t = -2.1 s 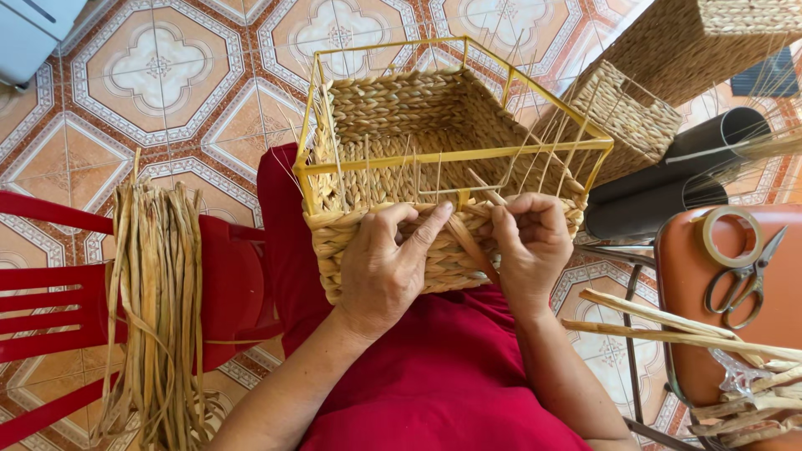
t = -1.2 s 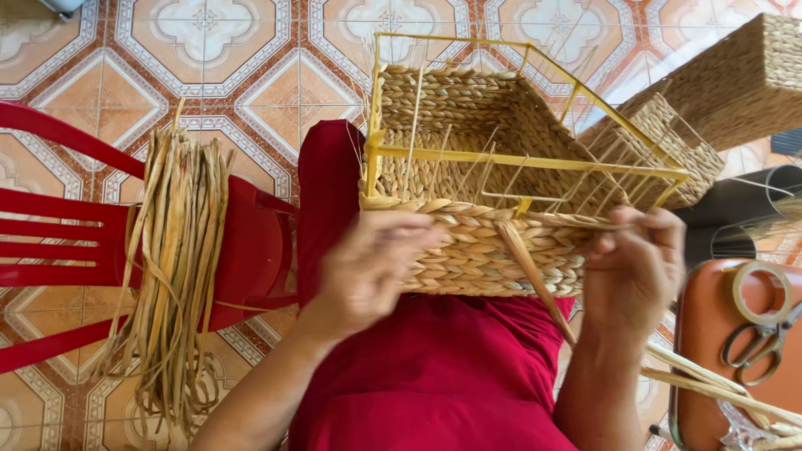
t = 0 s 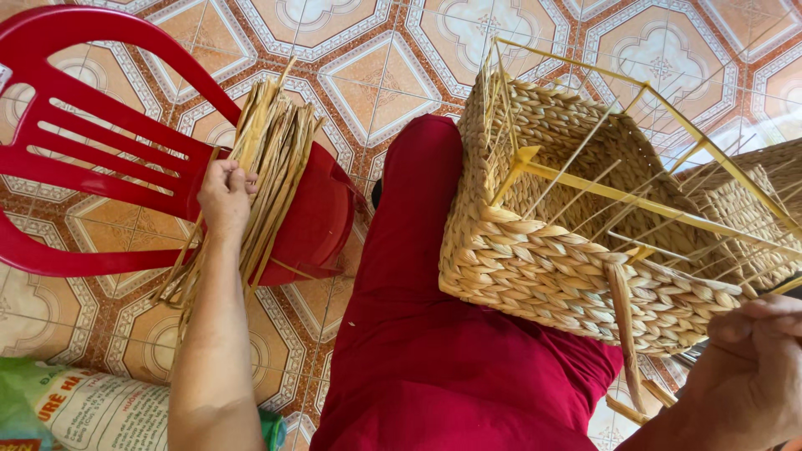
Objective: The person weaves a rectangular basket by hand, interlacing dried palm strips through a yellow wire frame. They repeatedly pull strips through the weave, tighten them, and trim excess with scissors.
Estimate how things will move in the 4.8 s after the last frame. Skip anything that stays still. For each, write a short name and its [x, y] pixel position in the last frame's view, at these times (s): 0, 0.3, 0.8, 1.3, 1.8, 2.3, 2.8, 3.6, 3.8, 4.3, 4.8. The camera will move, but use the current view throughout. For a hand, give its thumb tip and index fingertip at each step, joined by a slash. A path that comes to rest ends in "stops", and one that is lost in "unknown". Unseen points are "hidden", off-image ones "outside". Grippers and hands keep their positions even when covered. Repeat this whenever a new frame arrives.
dried palm strip: [624, 332] [624, 332] [624, 332] [638, 355] [607, 310] [593, 292] [598, 291] [622, 342] [598, 303] [633, 302] [629, 296]
dried palm strip: [232, 188] [256, 157] [681, 351] outside [786, 362] [768, 365] [762, 364] [774, 358] [785, 362] outside outside
left hand: [243, 152]/[244, 148] [261, 135]/[265, 128] [567, 330]/[579, 306] [610, 266]/[619, 245] [610, 259]/[606, 249] [596, 248]/[592, 234] [617, 247]/[603, 227] [606, 258]/[613, 241] [595, 282]/[641, 259] [630, 266]/[630, 253] [633, 269]/[640, 253]
right hand: [774, 322]/[773, 332] [704, 310]/[697, 291] outside outside [637, 270]/[652, 272] [627, 256]/[632, 249] [622, 255]/[627, 246] [653, 280]/[671, 275] [615, 323]/[637, 315] [686, 320]/[693, 303] [631, 280]/[646, 282]

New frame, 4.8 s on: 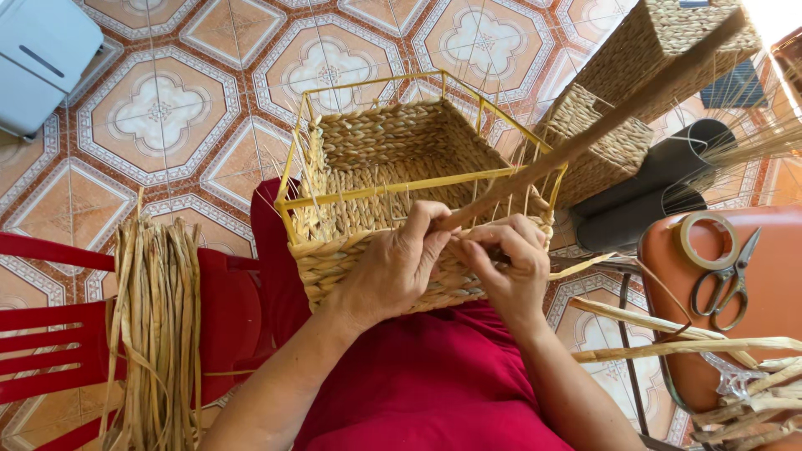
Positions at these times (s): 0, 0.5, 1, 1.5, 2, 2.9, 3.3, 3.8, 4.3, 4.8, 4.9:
dried palm strip: [482, 251] [520, 227] [553, 218] [557, 219] [505, 255] [515, 262] [559, 243] [506, 251] [536, 225] [564, 222] [525, 228]
dried palm strip: [595, 132] [512, 271] [509, 274] [557, 192] [564, 244] [538, 228] [565, 205] [598, 177] [513, 263] [508, 251] [518, 243]
left hand: [446, 234]/[443, 219] [461, 224]/[474, 212] [452, 221]/[455, 217] [476, 226]/[464, 224] [474, 222]/[469, 214] [468, 234]/[468, 214] [490, 245]/[488, 224] [483, 218]/[475, 212] [496, 229]/[499, 217] [495, 244]/[502, 214] [509, 245]/[511, 221]
right hand: [466, 240]/[475, 236] [527, 238]/[541, 212] [486, 278]/[508, 233] [509, 254]/[505, 237] [552, 226]/[545, 221] [533, 245]/[538, 229] [540, 255]/[537, 237] [505, 231]/[505, 222] [544, 228]/[563, 215] [514, 261]/[517, 238] [526, 251]/[529, 234]

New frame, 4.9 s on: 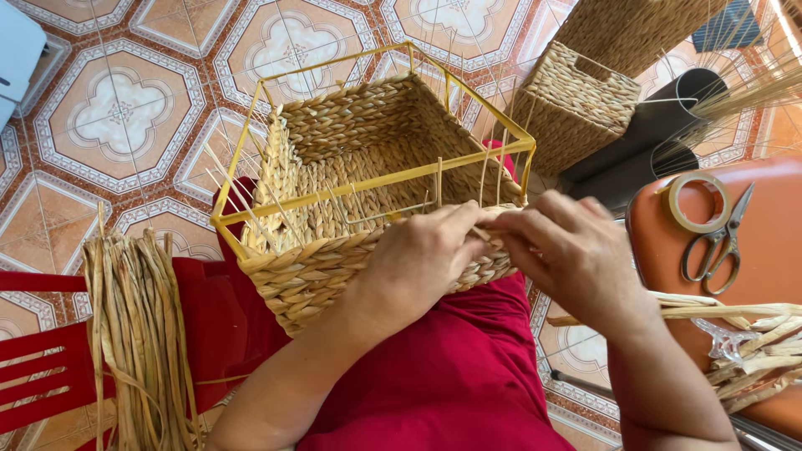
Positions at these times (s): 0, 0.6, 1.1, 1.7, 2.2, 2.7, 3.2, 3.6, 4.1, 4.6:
woven basket with yellow wire frame: [372, 190] [372, 191] [372, 190] [375, 189] [373, 192] [371, 191] [371, 191] [369, 191] [370, 193] [386, 199]
dried palm strip: [497, 215] [505, 231] [492, 243] [524, 263] [535, 232] [504, 218] [539, 200] [548, 193] [554, 199] [546, 194]
dried palm strip: [492, 232] [559, 165] [527, 193] [521, 202] [540, 197] [556, 162] [518, 231] [515, 229] [541, 239] [520, 226]
left hand: [482, 234]/[482, 208] [459, 221]/[468, 206] [469, 199]/[471, 196] [492, 210]/[496, 189] [504, 227]/[501, 202] [487, 204]/[484, 196] [502, 206]/[514, 189] [484, 227]/[484, 200] [504, 201]/[510, 177] [216, 287]/[196, 264]
right hand: [501, 239]/[502, 222] [520, 191]/[515, 183] [544, 228]/[530, 224] [549, 200]/[559, 191] [551, 232]/[561, 225] [515, 200]/[513, 197] [555, 208]/[569, 189] [610, 202]/[609, 199] [572, 262]/[575, 241] [537, 230]/[531, 210]

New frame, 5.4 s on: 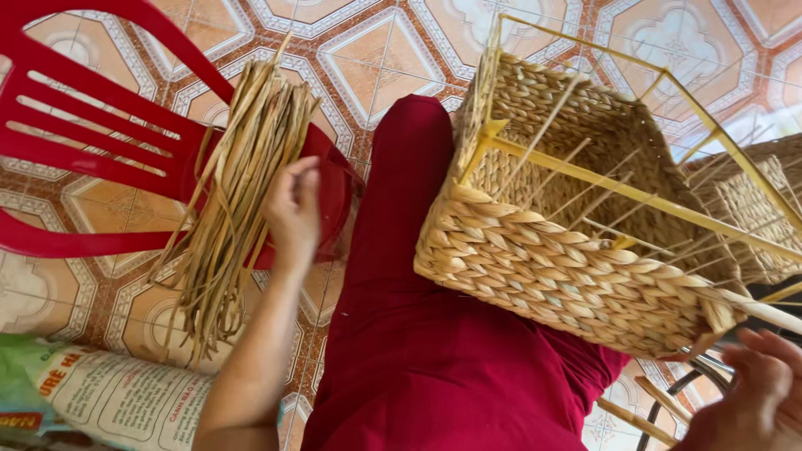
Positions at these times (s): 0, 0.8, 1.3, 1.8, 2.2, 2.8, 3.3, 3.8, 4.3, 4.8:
woven basket with yellow wire frame: [583, 207] [592, 203] [598, 210] [604, 206] [604, 206] [606, 196] [605, 194] [594, 192] [601, 193] [593, 195]
dried palm strip: [767, 313] [767, 313] [767, 313] [767, 313] [767, 313] [647, 315] [648, 324] [755, 322] [722, 331] [706, 336]
dried palm strip: [714, 323] [720, 316] [722, 314] [723, 335] [723, 335] [730, 343] [713, 343] [686, 330] [768, 291] [755, 326]
long dried palm strip: hidden [232, 148] outside [665, 377] outside outside outside [779, 355] [776, 323] outside
left hand: [315, 167]/[315, 156] [237, 119]/[229, 114] outside [620, 373]/[650, 345] [645, 330]/[667, 314] [700, 308]/[725, 301] [695, 312]/[713, 304] [718, 294]/[726, 276] [718, 322]/[729, 308] [728, 302]/[728, 286]
right hand: [759, 375]/[747, 358] [740, 364]/[733, 356] [723, 355]/[725, 333] outside outside [748, 324]/[770, 312] [708, 305]/[732, 293] [677, 359]/[704, 357] [788, 286]/outside [746, 276]/[763, 261]

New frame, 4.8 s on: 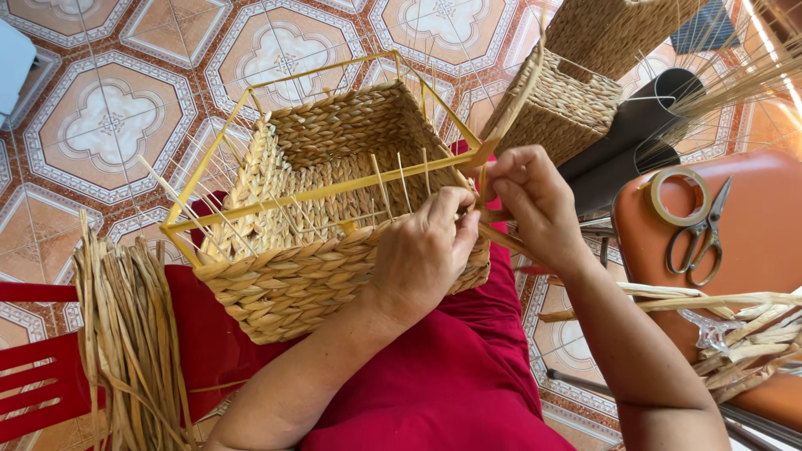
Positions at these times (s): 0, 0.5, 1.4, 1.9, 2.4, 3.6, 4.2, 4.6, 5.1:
dried palm strip: [504, 241] [496, 214] [530, 215] [535, 218] hidden hidden hidden hidden hidden
dried palm strip: [506, 218] [513, 251] [518, 249] [522, 258] [570, 281] [489, 136] [477, 143] [476, 124] [481, 132]
long dried palm strip: [516, 106] [636, 225] [612, 167] [493, 335] [482, 364] [502, 392] [509, 385] [513, 375] [522, 375]
left hand: [478, 214]/[466, 204] [477, 198]/[473, 192] [486, 217]/[486, 188] [493, 216]/[492, 197] [483, 207]/[485, 203] [461, 178]/[468, 157] [471, 191]/[462, 158] [470, 168]/[459, 162] [471, 170]/[459, 166]
right hand: [496, 179]/[496, 162] [519, 178]/[516, 161] [722, 135]/[704, 133] [536, 267]/[556, 207] [495, 196]/[497, 183] [482, 205]/[491, 159] [475, 211]/[483, 168] [466, 216]/[463, 183] [476, 216]/[474, 179]

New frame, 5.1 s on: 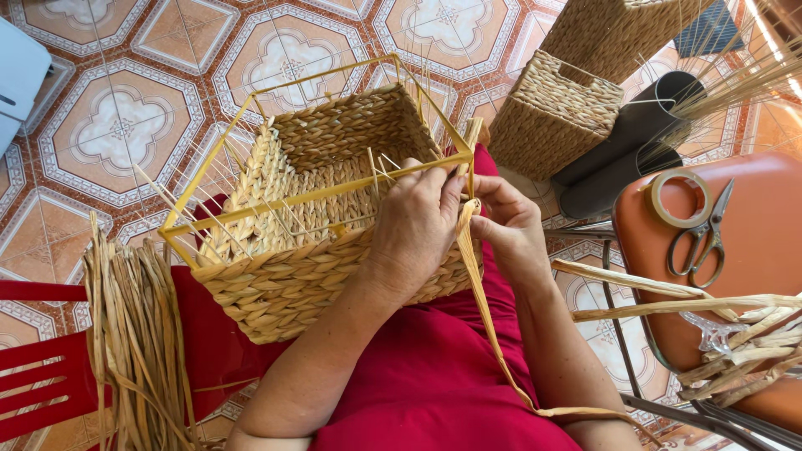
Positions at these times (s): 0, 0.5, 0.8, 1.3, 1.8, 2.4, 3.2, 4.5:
dried palm strip: [472, 138] [480, 138] [479, 144] [470, 188] [463, 214] [383, 264] [338, 324] [395, 297]
long dried palm strip: [511, 380] [511, 380] [514, 382] [525, 379] [536, 376] [539, 375] [523, 361] [237, 257]
left hand: [462, 176]/[451, 172] [468, 191]/[460, 174] [481, 197]/[463, 181] [478, 231]/[465, 223] [454, 245]/[441, 231] [347, 330]/[347, 337] outside [390, 235]/[369, 211]
right hand: [468, 221]/[467, 184] [470, 224]/[478, 186] [476, 221]/[483, 188] [482, 215]/[490, 194] [483, 210]/[487, 192] [482, 213]/[488, 192] [470, 197]/[464, 181] [457, 200]/[458, 189]

